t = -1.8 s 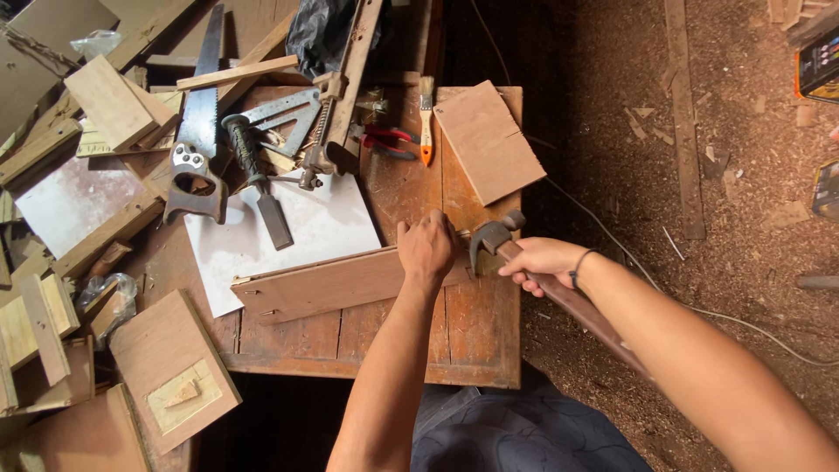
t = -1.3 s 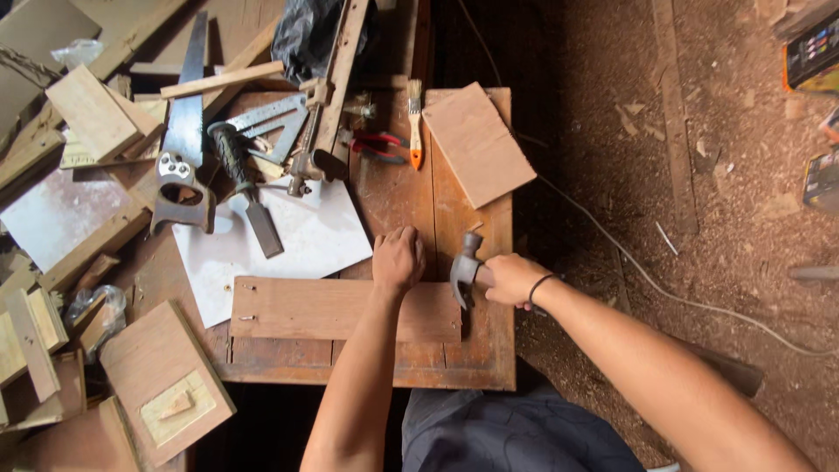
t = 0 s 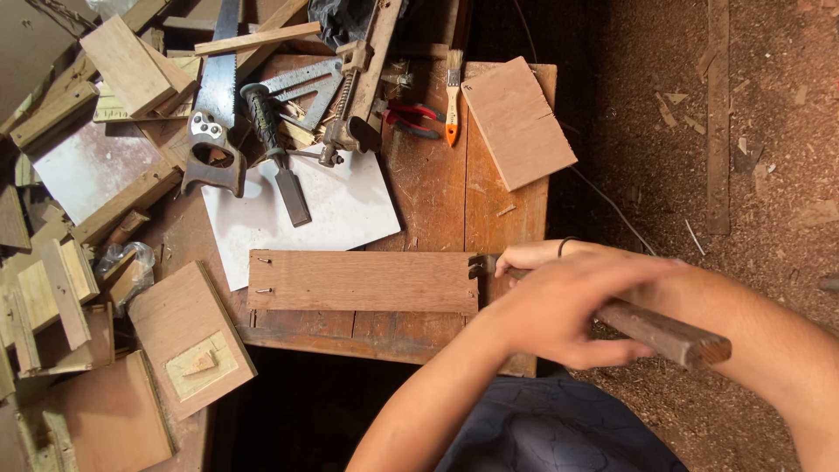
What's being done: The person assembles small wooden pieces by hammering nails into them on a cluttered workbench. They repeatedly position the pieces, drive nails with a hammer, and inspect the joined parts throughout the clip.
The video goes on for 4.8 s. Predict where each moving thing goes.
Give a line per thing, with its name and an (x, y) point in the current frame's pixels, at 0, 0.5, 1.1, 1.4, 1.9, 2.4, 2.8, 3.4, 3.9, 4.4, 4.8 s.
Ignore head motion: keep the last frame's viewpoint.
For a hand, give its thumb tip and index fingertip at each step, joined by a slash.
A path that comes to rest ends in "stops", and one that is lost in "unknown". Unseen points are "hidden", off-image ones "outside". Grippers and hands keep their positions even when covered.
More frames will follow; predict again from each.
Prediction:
claw hammer with long wooden handle: (603, 311) (500, 215) (424, 250) (419, 243) (488, 273) (495, 310) (593, 209) (449, 248) (356, 296) (344, 310) (406, 229)
long plywood board with nailed end piece: (363, 282) (350, 282) (325, 298) (360, 294) (335, 296) (337, 300) (389, 292) (382, 291) (388, 293) (320, 295) (371, 306)
left hand: (621, 343)/(650, 280) (547, 200)/(527, 225) (486, 224)/(482, 230) (462, 262)/(473, 243) (518, 250)/(488, 268) (495, 332)/(529, 304) (623, 227)/(586, 215) (473, 203)/(449, 202) (343, 339)/(339, 321) (322, 365)/(332, 353) (412, 261)/(411, 251)
right hand: (495, 273)/(509, 282) (447, 313)/(474, 292) (453, 288)/(485, 277) (447, 285)/(482, 279) (450, 279)/(478, 274) (443, 285)/(481, 268) (437, 290)/(476, 280) (448, 284)/(478, 278) (443, 291)/(480, 287) (441, 283)/(483, 265) (420, 280)/(447, 249)

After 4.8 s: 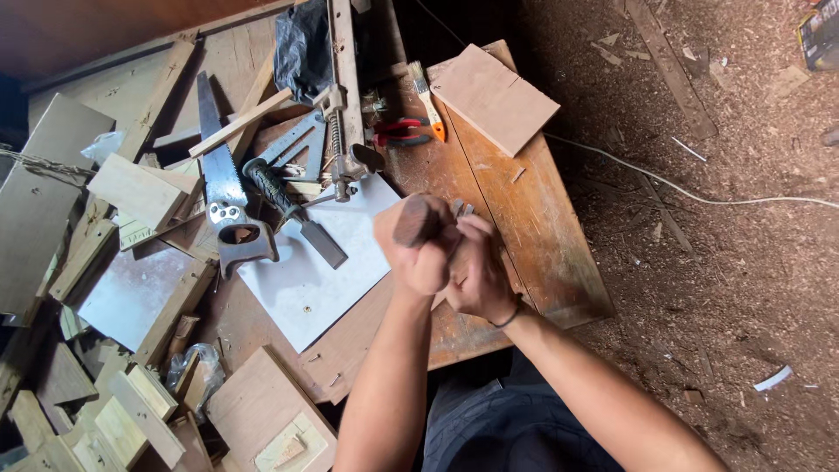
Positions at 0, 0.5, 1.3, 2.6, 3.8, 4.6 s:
claw hammer with long wooden handle: (426, 223) (424, 214) (377, 294) (393, 316) (386, 348) (397, 345)
long plywood board with nailed end piece: (367, 334) (367, 334) (367, 334) (367, 334) (420, 308) (397, 328)
left hand: (446, 239)/(442, 232) (418, 226)/(432, 214) (306, 346)/(322, 348) (336, 359)/(320, 323) (398, 341)/(407, 335) (405, 351)/(405, 347)
right hand: (452, 269)/(465, 231) (421, 249)/(405, 224) (392, 322)/(410, 316) (397, 294)/(421, 305) (418, 310)/(424, 314) (463, 336)/(461, 326)

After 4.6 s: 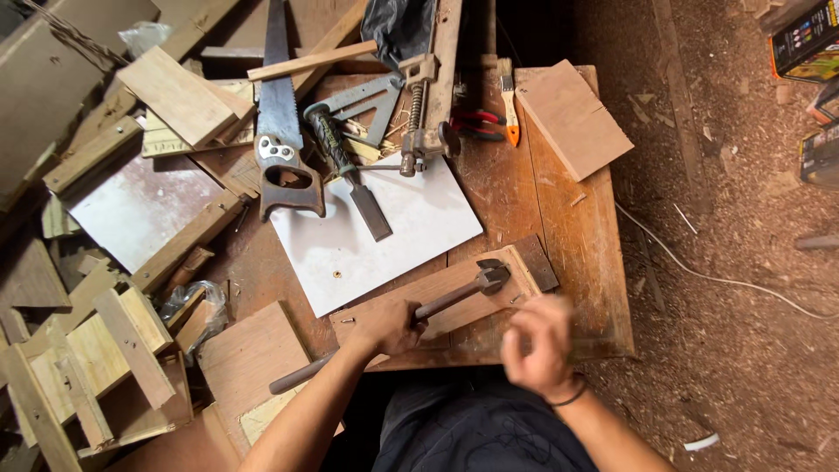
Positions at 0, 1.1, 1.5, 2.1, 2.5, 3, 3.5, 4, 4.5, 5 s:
claw hammer with long wooden handle: (413, 317) (408, 307) (477, 286) (546, 225) (518, 227) (476, 256) (418, 284) (424, 333) (346, 321) (374, 280)
long plywood board with nailed end piece: (433, 302) (441, 297) (531, 242) (718, 73) (629, 76) (528, 98) (486, 90) (460, 181) (337, 114) outside
left hand: (421, 325)/(418, 321) (428, 312)/(410, 315) (478, 314)/(460, 317) (542, 264)/(532, 258) (522, 263)/(515, 254) (494, 285)/(486, 292) (437, 300)/(425, 305) (438, 346)/(430, 358) (374, 354)/(371, 350) (399, 292)/(395, 295)
right hand: (513, 325)/(518, 316) (572, 220)/(531, 222) (600, 261)/(579, 269) (576, 290)/(561, 299) (532, 270)/(510, 253) (555, 103)/(567, 73) (530, 94)/(576, 41) (447, 127)/(452, 87) (292, 10)/(318, 22) (399, 205)/(384, 185)

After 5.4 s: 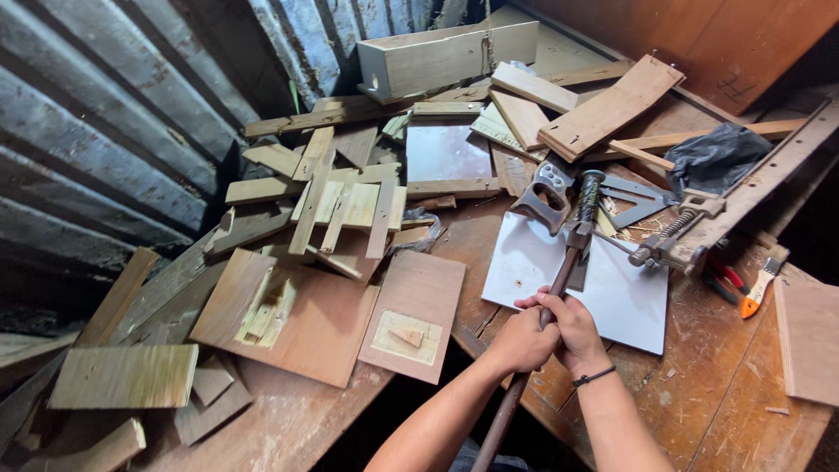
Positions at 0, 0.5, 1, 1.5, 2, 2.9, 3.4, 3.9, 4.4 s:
claw hammer with long wooden handle: (548, 312) (606, 337) (534, 365) (468, 303) (474, 307) (541, 340) (600, 377) (598, 384) (587, 378)
wooden panel with three nailed slats: (346, 206) (346, 206) (346, 206) (346, 206) (343, 186) (437, 199) (490, 214) (491, 209) (490, 221)
left hand: (554, 323)/(548, 326) (538, 455)/(560, 396) (470, 319)/(473, 312) (393, 229)/(372, 212) (385, 199)/(374, 191) (368, 226)/(393, 227) (418, 232)/(444, 235) (481, 302)/(496, 258) (489, 307)/(501, 268)
right hand: (542, 296)/(539, 293) (583, 322)/(583, 316) (516, 364)/(515, 338) (453, 311)/(461, 289) (457, 308)/(461, 291) (524, 332)/(533, 310) (588, 358)/(588, 355) (582, 361)/(587, 348) (569, 358)/(578, 337)

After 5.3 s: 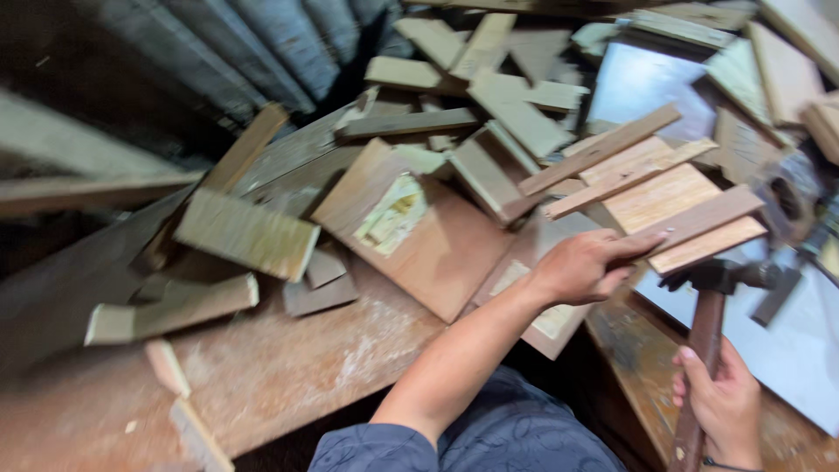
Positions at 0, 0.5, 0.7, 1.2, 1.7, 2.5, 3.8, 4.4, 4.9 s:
claw hammer with long wooden handle: (704, 347) (699, 321) (703, 320) (708, 314) (690, 311) (578, 301) (526, 259) (745, 410) outside
wooden panel with three nailed slats: (642, 184) (541, 130) (550, 131) (537, 122) stops
short dark wooden stick with a nail: (323, 266) (323, 266) (323, 266) (323, 266) (323, 266) (344, 205) (418, 162) (728, 294) (804, 365)
left hand: (632, 272)/(669, 237) (577, 171)/(561, 123) (564, 198)/(553, 160) (383, 209)/(372, 192) (292, 223)/(284, 217) (353, 197)/(354, 194) (373, 99)/(376, 69) (742, 219)/(769, 196) outside
right hand: (686, 354)/(689, 340) (685, 344)/(687, 327) (688, 346)/(691, 330) (691, 347)/(700, 333) (679, 349)/(687, 325) (577, 338)/(580, 301) (514, 263)/(518, 231) (735, 397)/(764, 376) (800, 464)/(823, 445)

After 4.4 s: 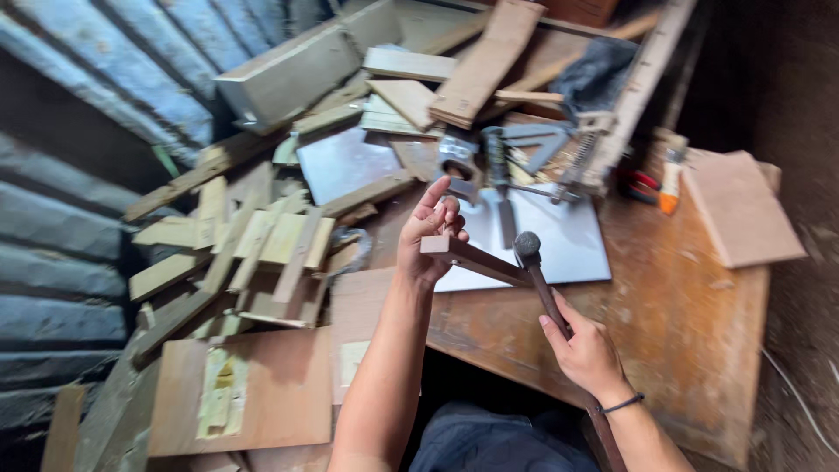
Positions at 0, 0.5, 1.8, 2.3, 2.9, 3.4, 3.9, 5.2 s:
claw hammer with long wooden handle: (557, 321) (633, 327) (648, 322) (678, 356) (666, 354) (650, 356) (713, 404) (722, 403)
short dark wooden stick with a nail: (475, 260) (597, 254) (565, 257) (625, 249) (563, 297) (593, 300) (635, 367) (702, 388)
left hand: (440, 209)/(447, 182) (560, 209)/(559, 191) (529, 197)/(565, 210) (637, 255)/(611, 238) (599, 241)/(577, 254) (618, 292)/(582, 280) (713, 314)/(672, 306) (742, 338)/(728, 323)
right hand: (544, 318)/(552, 287) (622, 325)/(628, 298) (630, 311)/(628, 318) (659, 333)/(659, 333) (646, 327)/(647, 323) (638, 335)/(648, 325) (712, 384)/(722, 379) (724, 388)/(727, 381)

